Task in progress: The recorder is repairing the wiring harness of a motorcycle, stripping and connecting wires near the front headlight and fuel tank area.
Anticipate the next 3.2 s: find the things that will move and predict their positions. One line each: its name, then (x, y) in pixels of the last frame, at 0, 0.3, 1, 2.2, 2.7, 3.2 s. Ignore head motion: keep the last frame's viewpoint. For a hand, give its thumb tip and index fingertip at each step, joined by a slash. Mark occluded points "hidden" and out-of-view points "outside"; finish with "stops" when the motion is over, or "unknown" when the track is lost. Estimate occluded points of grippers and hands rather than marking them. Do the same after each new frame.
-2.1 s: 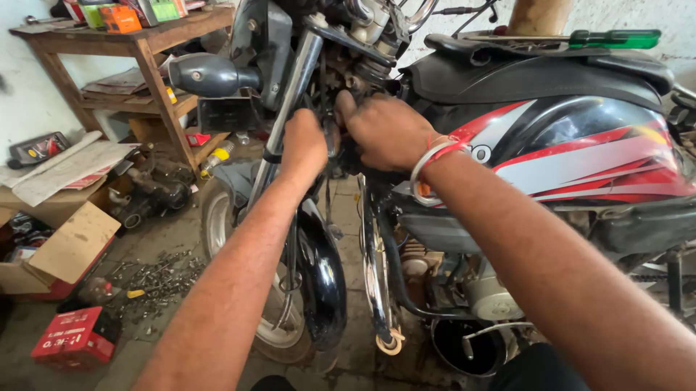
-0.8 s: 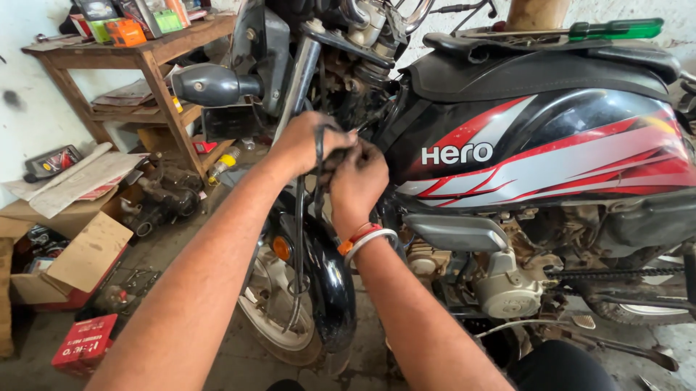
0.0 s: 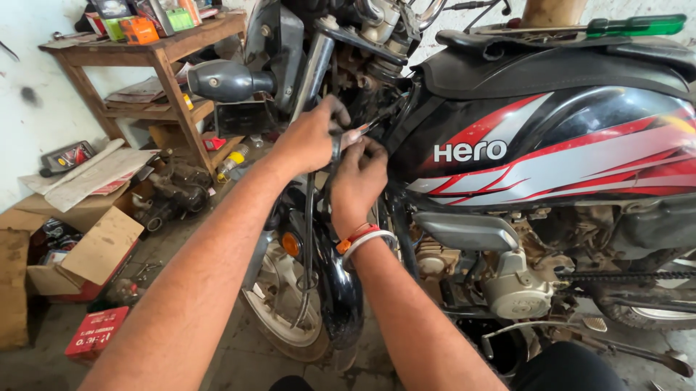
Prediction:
multicolored wiring harness: (365, 127) (363, 129) (364, 131) (366, 135) (368, 129) (366, 112)
long black tape strip: (336, 149) (337, 156) (353, 153) (396, 137) (358, 147) (338, 147)
left hand: (357, 135)/(340, 118) (339, 142)/(345, 124) (338, 139)/(347, 123) (315, 93)/(302, 67) (381, 127)/(369, 107) (352, 95)/(349, 119)
right hand: (359, 136)/(360, 140) (361, 142)/(367, 145) (373, 147)/(367, 150) (417, 146)/(410, 156) (348, 176)/(337, 179) (335, 195)/(337, 194)

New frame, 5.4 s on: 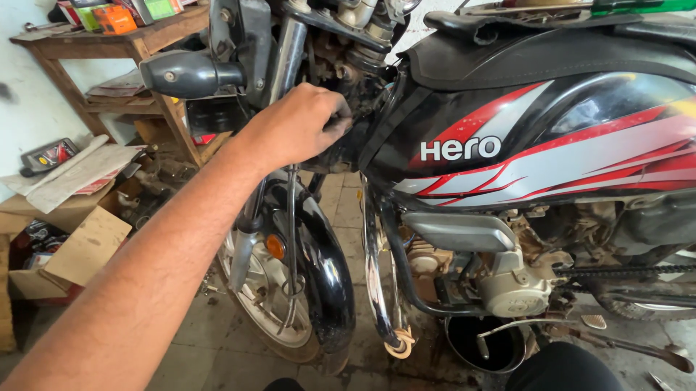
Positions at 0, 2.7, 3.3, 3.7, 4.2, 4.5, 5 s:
left hand: (346, 126)/(341, 120) (346, 127)/(341, 114) (338, 124)/(338, 108) (336, 127)/(338, 110) (332, 127)/(340, 114) (334, 127)/(338, 114) (333, 137)/(334, 124)

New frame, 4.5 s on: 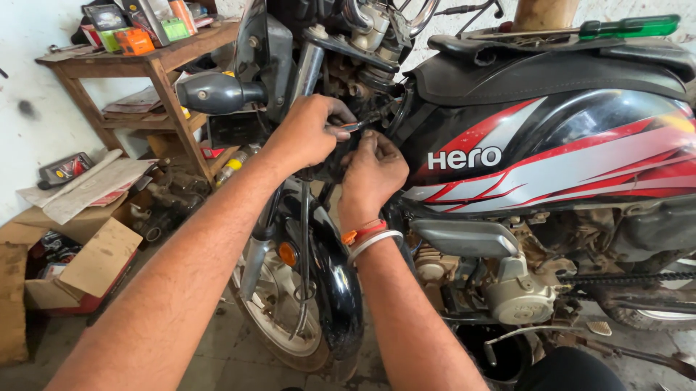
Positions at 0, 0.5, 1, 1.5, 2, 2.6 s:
multicolored wiring harness: (352, 127) (351, 135) (351, 138) (352, 142) (353, 135) (355, 130)
left hand: (345, 133)/(350, 121) (345, 143)/(346, 130) (363, 169)/(346, 139) (359, 151)/(351, 129) (356, 141)/(350, 129) (358, 148)/(351, 134)
right hand: (370, 130)/(362, 131) (368, 120)/(359, 134) (350, 121)/(353, 132) (309, 187)/(332, 161) (360, 183)/(363, 187) (363, 155)/(362, 154)

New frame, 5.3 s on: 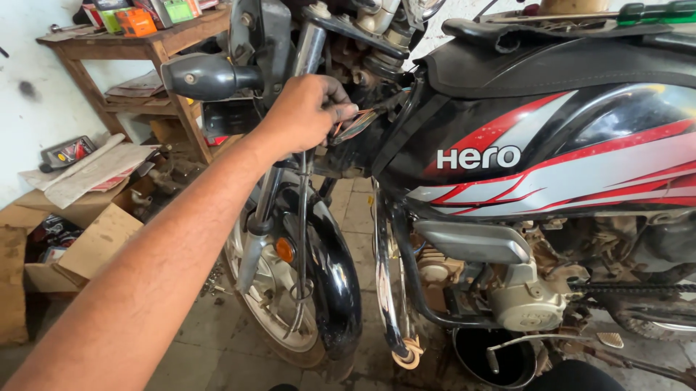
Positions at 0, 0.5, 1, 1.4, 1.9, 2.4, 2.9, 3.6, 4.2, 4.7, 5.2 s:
multicolored wiring harness: (357, 124) (352, 137) (357, 143) (336, 148) (334, 151) (339, 147) (337, 152) (336, 156) (337, 156) stops
left hand: (355, 110)/(346, 114) (312, 132)/(314, 141) (337, 146)/(337, 152) (329, 149)/(323, 145) (322, 149)/(322, 145) (329, 142)/(334, 149) (329, 161)/(333, 144) (326, 169)/(330, 150) (324, 155)/(333, 151) (325, 158)/(333, 154) (315, 157)/(332, 154)

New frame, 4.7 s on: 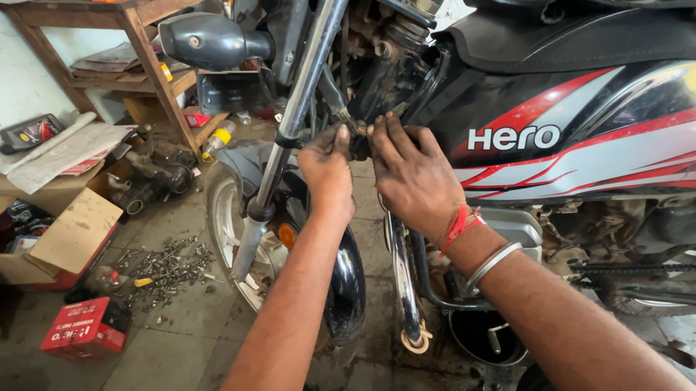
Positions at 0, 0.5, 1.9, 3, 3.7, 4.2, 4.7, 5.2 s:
multicolored wiring harness: (365, 129) (366, 130) (358, 111) (356, 113) (355, 116) (355, 118) (354, 121) (352, 125)
left hand: (346, 129)/(352, 125) (335, 128)/(352, 125) (323, 106)/(323, 108) (332, 112)/(331, 104) (331, 118)/(339, 101) (335, 126)/(333, 117) (328, 122)/(329, 107) (332, 124)/(330, 105)
right hand: (386, 173)/(377, 129) (386, 174)/(377, 128) (376, 121)/(372, 104) (373, 121)/(369, 103) (371, 122)/(364, 107) (368, 122)/(364, 108) (371, 130)/(363, 107) (368, 132)/(363, 109)

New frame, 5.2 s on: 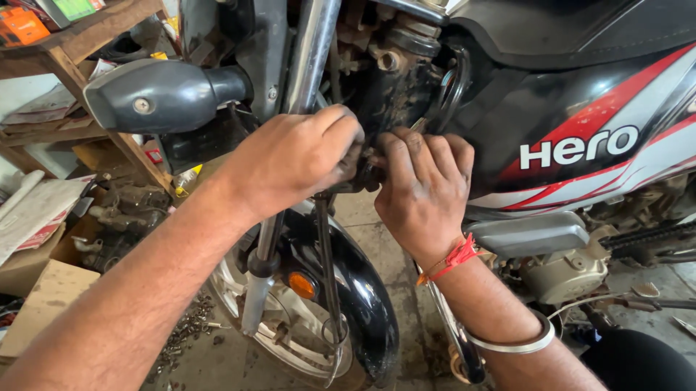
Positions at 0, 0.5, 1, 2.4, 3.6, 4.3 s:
left hand: (347, 160)/(344, 139) (322, 143)/(335, 163) (371, 152)/(380, 154) (389, 171)/(379, 160) (390, 170)/(381, 166) (386, 167)/(376, 162)
right hand: (393, 163)/(385, 138) (395, 172)/(384, 147) (394, 193)/(385, 156) (407, 152)/(400, 140) (381, 156)/(389, 153) (377, 153)/(388, 160)

